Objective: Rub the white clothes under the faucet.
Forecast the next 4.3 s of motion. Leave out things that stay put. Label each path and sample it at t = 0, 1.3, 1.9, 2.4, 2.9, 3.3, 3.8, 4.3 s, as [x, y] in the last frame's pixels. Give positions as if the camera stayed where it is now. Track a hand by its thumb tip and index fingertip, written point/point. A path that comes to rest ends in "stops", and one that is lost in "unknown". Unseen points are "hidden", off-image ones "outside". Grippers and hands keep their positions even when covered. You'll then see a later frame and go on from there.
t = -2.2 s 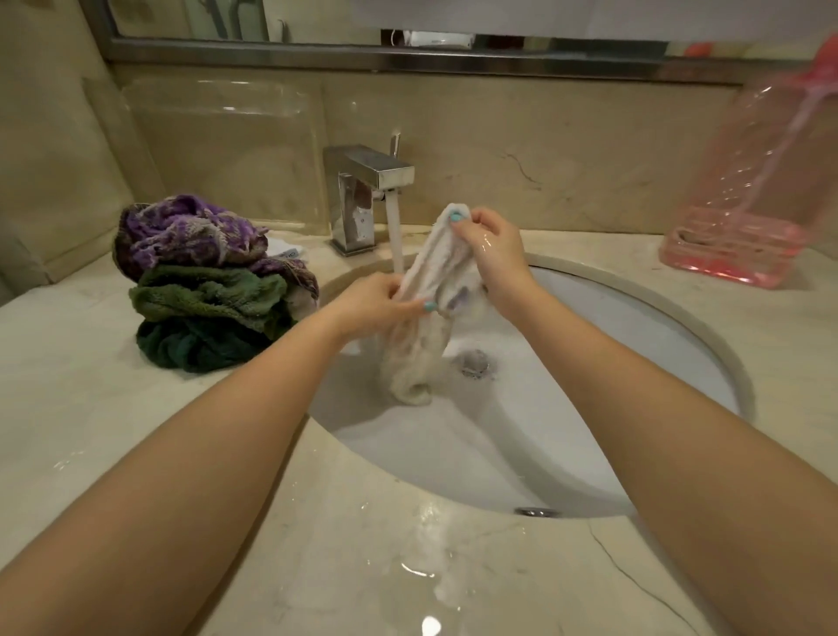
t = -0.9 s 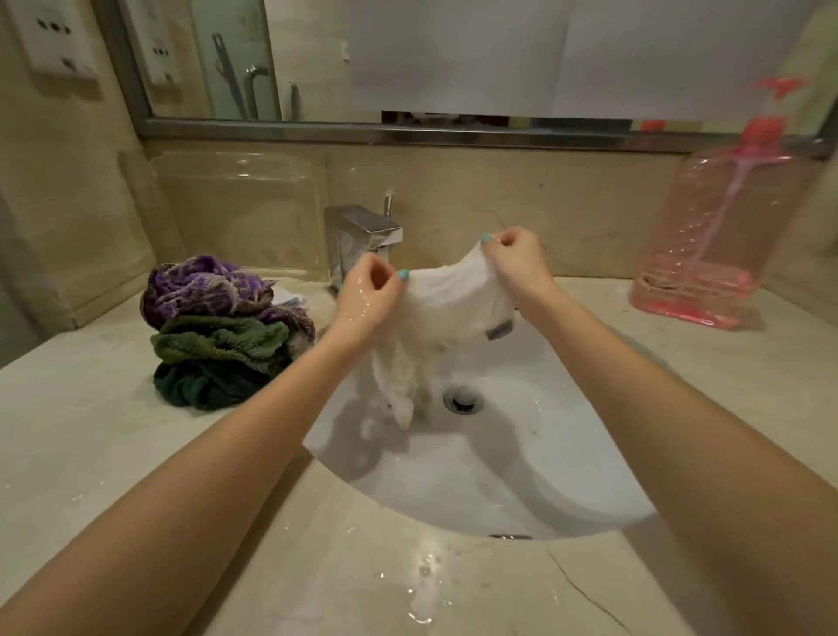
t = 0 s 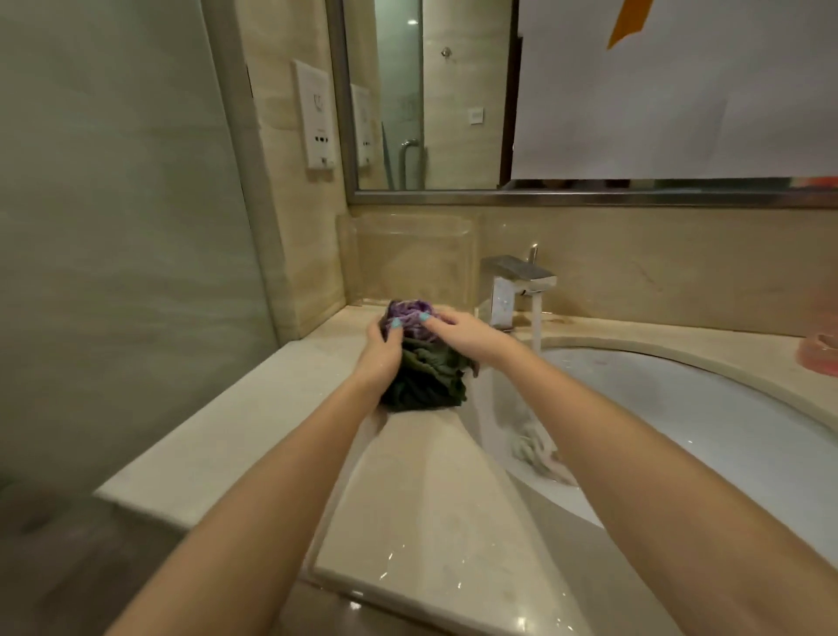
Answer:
white cloth with purple flower: hidden [556, 387] [591, 375] [581, 386] [601, 284] [562, 391] [533, 390] [530, 397]
bunch of green and purple cloths: [422, 357] [602, 492] stops
left hand: [396, 320]/[384, 318] [570, 387]/[554, 383] [590, 326]/[589, 312] [588, 271]/[580, 293] [549, 140]/[551, 163] [502, 309]/[507, 326] [501, 316]/[507, 325] [506, 323]/[515, 333]
right hand: [418, 313]/[422, 312] [591, 338]/[590, 342] [608, 292]/[608, 292] [636, 376]/[622, 364] [682, 179]/[690, 179] [605, 323]/[594, 340] [544, 326]/[533, 332] [528, 320]/[524, 340]

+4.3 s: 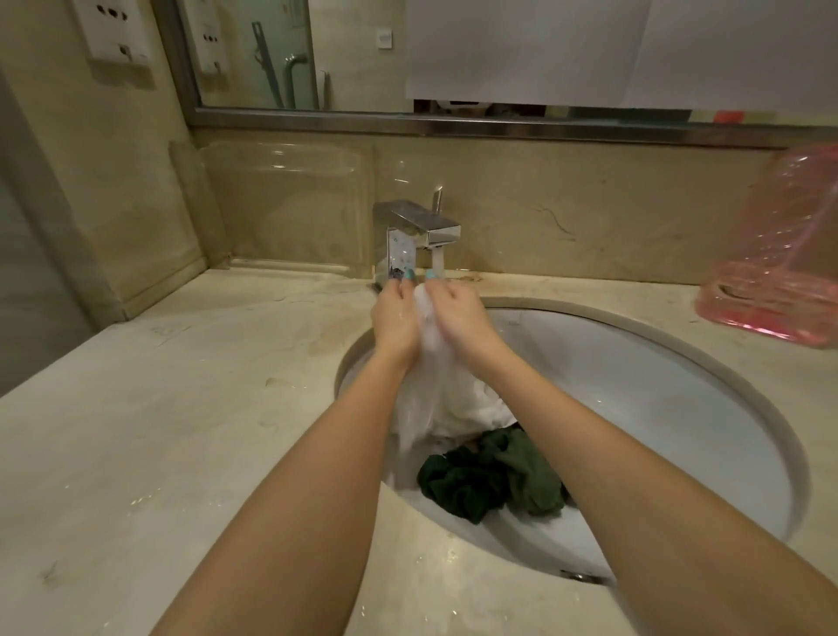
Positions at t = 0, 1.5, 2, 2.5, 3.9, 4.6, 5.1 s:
white cloth with purple flower: [435, 374] [427, 352] [455, 378] [446, 373] [453, 377] [461, 375] [468, 361]
left hand: [406, 285]/[418, 297] [406, 269]/[393, 275] [445, 272]/[455, 292] [441, 266]/[449, 294] [423, 279]/[441, 290] [454, 286]/[454, 306] [457, 302]/[450, 297]
right hand: [430, 282]/[425, 307] [460, 301]/[451, 309] [459, 271]/[440, 296] [464, 280]/[464, 302] [439, 271]/[446, 292] [475, 278]/[471, 297] [510, 282]/[507, 294]

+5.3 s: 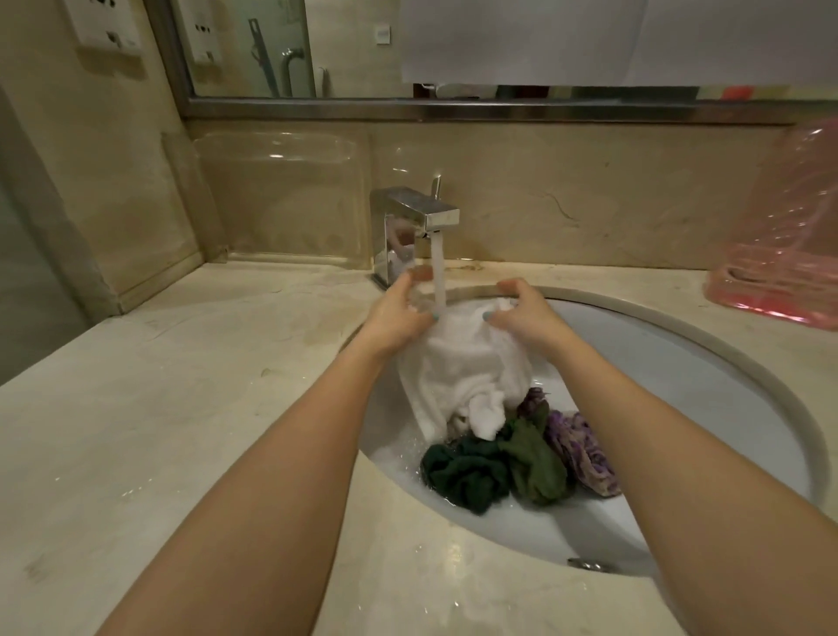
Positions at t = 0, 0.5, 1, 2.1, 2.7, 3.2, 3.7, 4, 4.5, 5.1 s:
white cloth with purple flower: [461, 365] [466, 396] [470, 350] [450, 321] [441, 363] [471, 344] [455, 340] [475, 371] [468, 376] [476, 354]
left hand: [439, 313]/[430, 278] [462, 390]/[451, 386] [436, 312]/[444, 307] [412, 264]/[427, 281] [422, 282]/[439, 296] [395, 251]/[409, 279] [416, 267]/[429, 277] [467, 271]/[491, 288] [457, 271]/[462, 297] [463, 261]/[469, 287]
right hand: [487, 313]/[498, 287] [489, 381]/[487, 383] [501, 308]/[496, 314] [472, 250]/[463, 262] [436, 283]/[444, 307] [478, 306]/[501, 331] [460, 273]/[443, 273] [482, 270]/[470, 294] [474, 286]/[466, 309] [492, 260]/[498, 291]

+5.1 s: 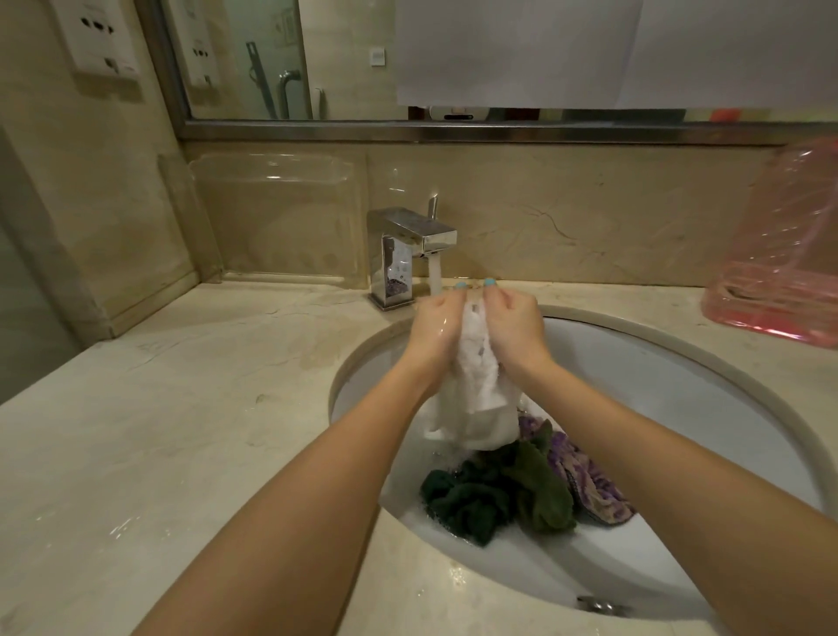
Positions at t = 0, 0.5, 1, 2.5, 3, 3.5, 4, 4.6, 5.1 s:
white cloth with purple flower: [477, 378] [466, 362] [467, 359] [457, 373] [446, 384] [432, 388] [463, 364] [449, 360] [461, 383]
left hand: [462, 283]/[468, 309] [438, 275]/[445, 305] [433, 268]/[456, 286] [451, 291]/[455, 303] [416, 294]/[427, 300] [401, 294]/[414, 317] [449, 284]/[444, 322] [439, 286]/[433, 296] [467, 281]/[474, 299]
right hand: [491, 281]/[498, 313] [483, 318]/[480, 343] [470, 282]/[462, 297] [456, 308]/[460, 328] [432, 277]/[435, 309] [426, 299]/[437, 328] [496, 265]/[504, 282] [489, 312]/[477, 321] [475, 287]/[457, 302]

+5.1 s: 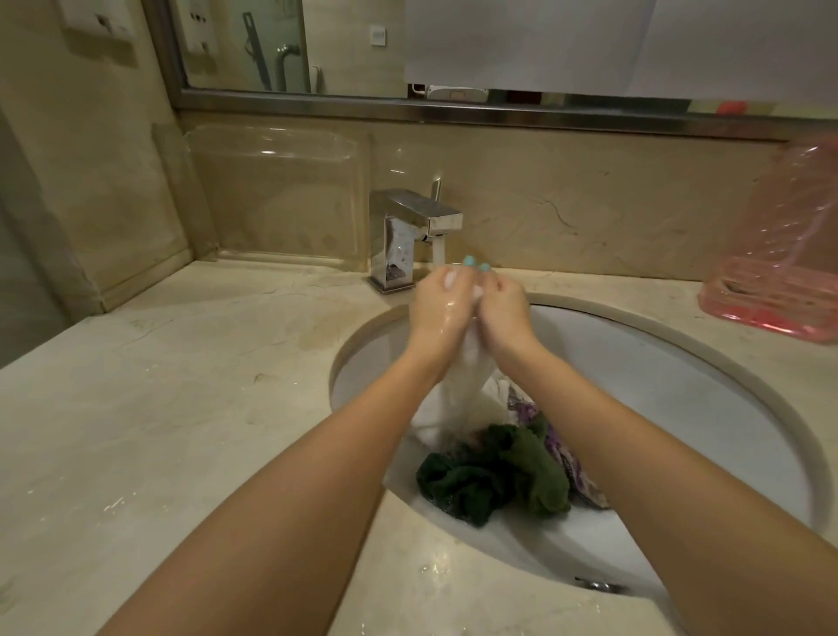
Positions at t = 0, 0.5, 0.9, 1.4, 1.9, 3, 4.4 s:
white cloth with purple flower: [461, 367] [457, 374] [445, 366] [443, 353] [452, 348] [476, 379] [486, 352]
left hand: [471, 265]/[477, 283] [458, 290]/[460, 304] [439, 266]/[452, 288] [434, 250]/[425, 276] [450, 270]/[423, 272] [493, 263]/[491, 291] [482, 316]/[459, 323]
right hand: [478, 271]/[459, 287] [490, 272]/[474, 299] [469, 264]/[464, 294] [464, 300]/[455, 314] [482, 283]/[471, 286] [474, 275]/[462, 296] [527, 259]/[515, 288]

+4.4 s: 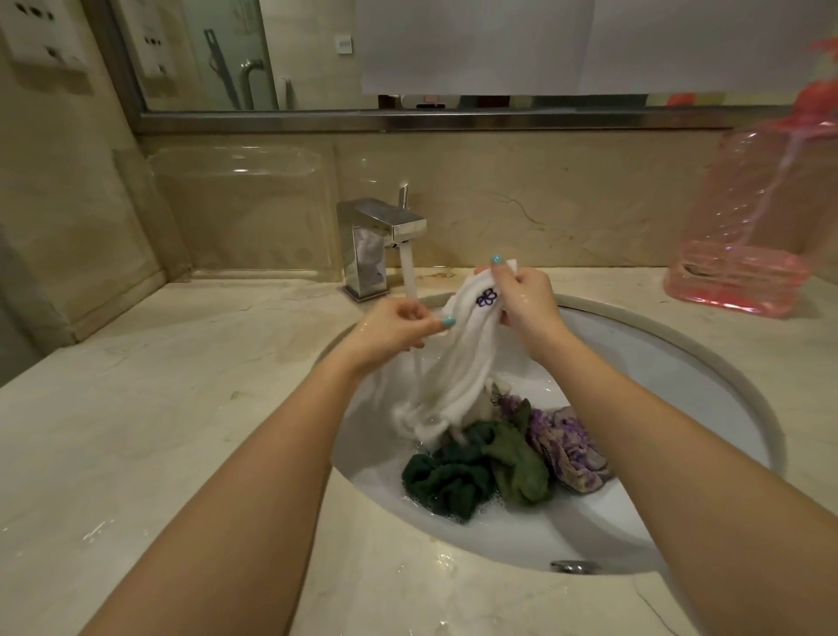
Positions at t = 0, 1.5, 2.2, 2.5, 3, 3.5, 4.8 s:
white cloth with purple flower: [461, 351] [453, 361] [470, 325] [431, 321] [434, 328] [465, 350] [466, 332]
left hand: [453, 317]/[432, 326] [457, 263]/[464, 281] [461, 337]/[455, 329] [416, 248]/[419, 256] [396, 293]/[393, 288] [468, 281]/[467, 290] [463, 315]/[455, 322]
right hand: [493, 259]/[484, 288] [475, 256]/[457, 282] [527, 255]/[520, 256] [464, 307]/[452, 313] [445, 280]/[462, 276] [470, 281]/[476, 295] [488, 283]/[480, 299]

